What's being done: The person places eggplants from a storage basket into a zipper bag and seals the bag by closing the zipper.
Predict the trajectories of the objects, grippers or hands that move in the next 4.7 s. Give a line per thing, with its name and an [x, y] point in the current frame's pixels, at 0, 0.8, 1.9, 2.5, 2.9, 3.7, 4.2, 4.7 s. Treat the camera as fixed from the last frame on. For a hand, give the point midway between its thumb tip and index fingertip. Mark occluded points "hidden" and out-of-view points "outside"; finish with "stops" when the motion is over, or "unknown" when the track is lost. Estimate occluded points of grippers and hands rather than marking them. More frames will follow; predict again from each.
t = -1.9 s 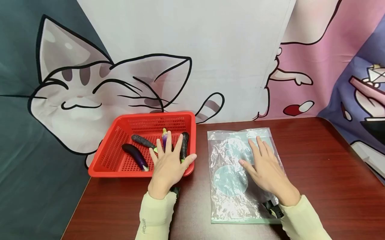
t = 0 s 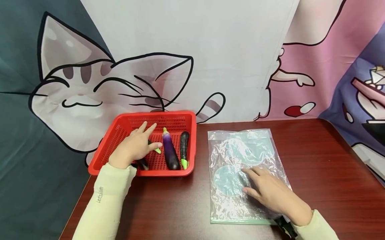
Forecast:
dark purple eggplant: [141, 161] [141, 161] [139, 155] [140, 156] [141, 157] [142, 154] stops
clear zipper bag: [247, 173] [247, 173] [247, 173] [247, 172] [246, 168] [247, 162] stops
left hand: [157, 134] [143, 143] [131, 151] unknown
right hand: [242, 181] [247, 204] [253, 222] [249, 211] [248, 204] [247, 197] [247, 194] [246, 190]

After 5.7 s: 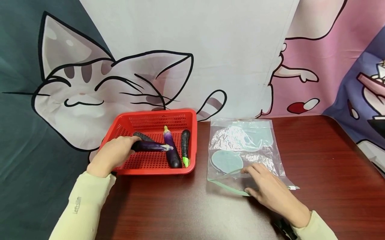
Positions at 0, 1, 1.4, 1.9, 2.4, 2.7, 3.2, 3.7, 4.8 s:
dark purple eggplant: [150, 147] [159, 154] [165, 155] [177, 160] [189, 165] [195, 168] [203, 170] [210, 171] [217, 170]
left hand: [136, 148] [145, 154] [149, 154] [161, 158] [174, 164] [180, 166] [190, 170] [197, 172] [206, 170]

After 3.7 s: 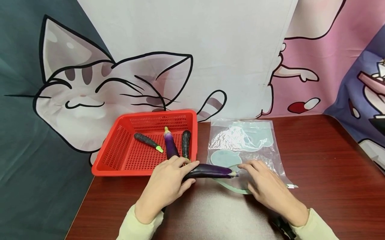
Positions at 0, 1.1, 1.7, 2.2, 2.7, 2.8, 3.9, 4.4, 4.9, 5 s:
dark purple eggplant: [210, 171] [217, 170] [222, 171] [225, 172] [229, 172] [230, 172] [238, 172] [242, 171] stops
left hand: [196, 173] [206, 171] [211, 172] [212, 173] [219, 175] [219, 175] [227, 175] [232, 174] stops
right hand: [243, 175] [247, 169] [246, 169] [245, 169] [246, 168] stops

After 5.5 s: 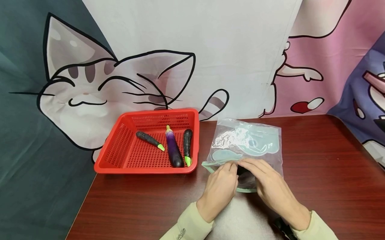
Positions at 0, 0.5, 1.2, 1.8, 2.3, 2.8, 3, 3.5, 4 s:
dark purple eggplant: [247, 169] [249, 166] stops
left hand: [235, 171] [235, 170] [236, 173] [237, 173] [239, 171] [241, 173] [243, 176] [234, 172] [222, 163]

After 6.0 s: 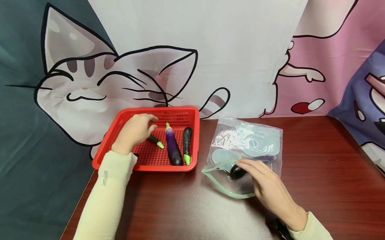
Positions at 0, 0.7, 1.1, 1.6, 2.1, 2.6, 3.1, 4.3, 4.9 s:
black eggplant with bright green stem: [151, 139] [151, 139] [151, 139] [151, 136] [152, 136] [150, 135] [149, 136] [153, 130] [162, 132]
left hand: [155, 123] [142, 125] [138, 130] [138, 133] [138, 138] [137, 139] [135, 140] [138, 140] [147, 141]

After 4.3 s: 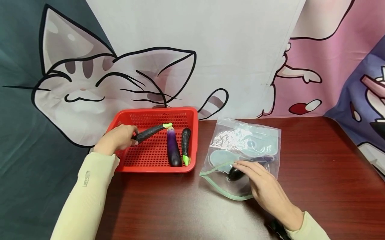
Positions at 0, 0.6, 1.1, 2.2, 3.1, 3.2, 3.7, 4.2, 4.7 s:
black eggplant with bright green stem: [152, 131] [161, 132] [166, 136] [185, 144] [203, 161] [204, 163] [210, 168] [215, 169] [220, 166]
left hand: [137, 140] [145, 142] [150, 147] [170, 155] [184, 168] [185, 169] [193, 175] [199, 180] [203, 182]
right hand: [241, 171] [242, 170] [244, 168] [246, 161] [243, 162] stops

